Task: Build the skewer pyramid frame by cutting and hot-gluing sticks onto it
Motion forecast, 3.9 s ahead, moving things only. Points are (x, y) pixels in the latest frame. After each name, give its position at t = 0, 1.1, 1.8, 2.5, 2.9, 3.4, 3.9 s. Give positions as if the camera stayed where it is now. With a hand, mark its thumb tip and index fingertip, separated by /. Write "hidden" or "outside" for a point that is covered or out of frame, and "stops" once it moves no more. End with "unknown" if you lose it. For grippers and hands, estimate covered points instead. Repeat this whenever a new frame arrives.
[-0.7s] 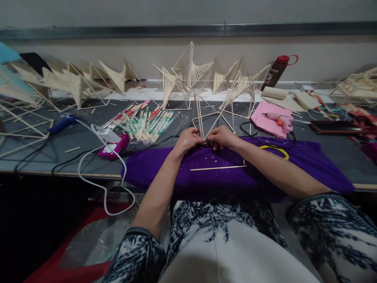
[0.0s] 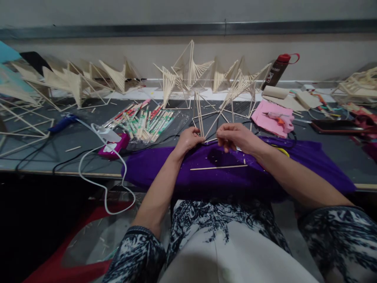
skewer pyramid frame: (213, 119) (212, 121) (212, 119) (205, 115) (203, 117) stops
short cut skewer piece: (213, 141) (234, 146) hidden hidden hidden (195, 97) (197, 94)
left hand: (206, 140)/(201, 134) (195, 125)/(194, 121) (193, 118)/(192, 114) unknown
right hand: (218, 136)/(221, 139) (239, 149)/(238, 150) (230, 130)/(231, 130) (221, 133)/(223, 135) (225, 120)/(226, 122) (210, 100)/(201, 99) (206, 102)/(206, 105)

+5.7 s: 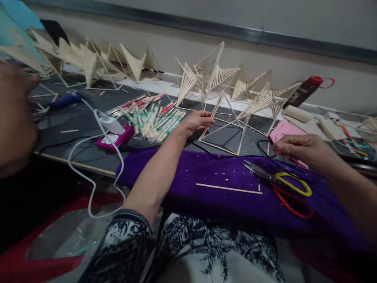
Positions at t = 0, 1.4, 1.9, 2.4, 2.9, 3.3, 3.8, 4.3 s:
left hand: (215, 121)/(215, 118) (224, 120)/(226, 115) (227, 127)/(228, 124) (228, 124)/(231, 121) (211, 116)/(210, 117) (218, 132)/(216, 129) (218, 133)/(217, 129) (216, 129)/(214, 126)
right hand: (275, 146)/(275, 151) (253, 140)/(252, 141) (243, 135)/(241, 136) (246, 132)/(241, 133) (249, 130)/(246, 130) (249, 130)/(247, 131) (248, 130)/(246, 131) (253, 131)/(250, 129)

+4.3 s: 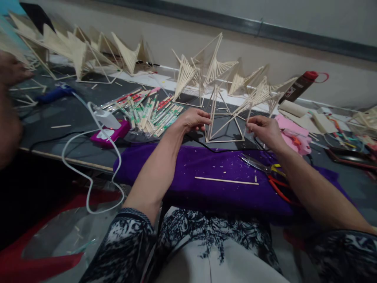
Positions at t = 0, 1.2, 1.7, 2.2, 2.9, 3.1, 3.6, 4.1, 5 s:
long wooden skewer: (227, 181) (233, 183) (245, 154) (231, 130) (235, 115) (231, 113) (224, 112) (223, 113) (220, 115)
left hand: (212, 124)/(211, 120) (217, 180)/(221, 179) (232, 156)/(241, 154) (234, 129)/(233, 128) (215, 96)/(215, 95) (214, 85)/(214, 81) (216, 88)/(217, 87) (214, 94)/(218, 89) (214, 94)/(218, 89)
right hand: (248, 125)/(246, 123) (253, 192)/(247, 186) (269, 180)/(263, 178) (249, 156)/(242, 158) (245, 146)/(240, 145) (241, 139)/(237, 138) (234, 135)/(230, 135) (232, 136)/(228, 136) (225, 136)/(224, 138)

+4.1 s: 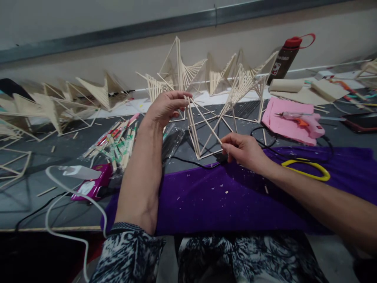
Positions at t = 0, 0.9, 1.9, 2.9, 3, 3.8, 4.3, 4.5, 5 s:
long wooden skewer: (207, 122) (203, 126) (204, 124) (200, 125) (200, 126) (225, 95) (246, 72) (250, 120) (242, 123)
left hand: (189, 105)/(193, 98) (189, 105)/(193, 98) (190, 105)/(193, 97) (189, 105)/(193, 98) (189, 105)/(193, 98) (187, 82)/(187, 85) (235, 112)/(238, 112) (235, 127)/(240, 128) (215, 116)/(220, 111)
right hand: (224, 147)/(220, 148) (216, 150)/(216, 152) (216, 149)/(216, 151) (209, 150)/(211, 153) (209, 150)/(211, 153) (217, 135)/(215, 136) (232, 135)/(228, 139) (271, 129)/(257, 120) (252, 144)/(247, 141)

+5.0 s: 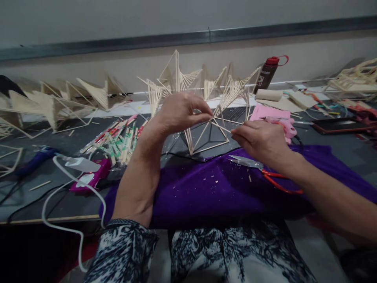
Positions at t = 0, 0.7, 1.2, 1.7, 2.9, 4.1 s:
long wooden skewer: (227, 120) (201, 120) (198, 118) (197, 120) (196, 120) (193, 122)
left hand: (206, 114)/(210, 110) (185, 104)/(187, 97) stops
right hand: (235, 137)/(233, 136) (212, 141)/(207, 133) (210, 139)/(206, 133) (209, 140)/(204, 133) (206, 141)/(202, 134) (202, 145)/(199, 135)

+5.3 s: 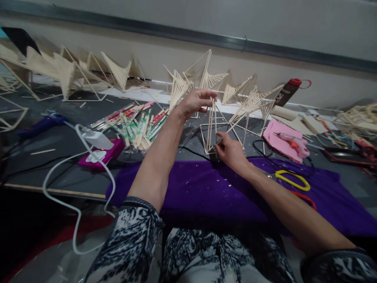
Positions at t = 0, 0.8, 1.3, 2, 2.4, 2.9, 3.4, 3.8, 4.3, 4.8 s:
right hand: (217, 146)/(216, 134) (215, 146)/(213, 135) (213, 146)/(213, 135) (213, 145)/(213, 135) (214, 144)/(213, 134) (214, 144)/(215, 138) (215, 144)/(218, 144) (212, 149)/(215, 156) (214, 151)/(213, 154) (222, 150)/(221, 152)

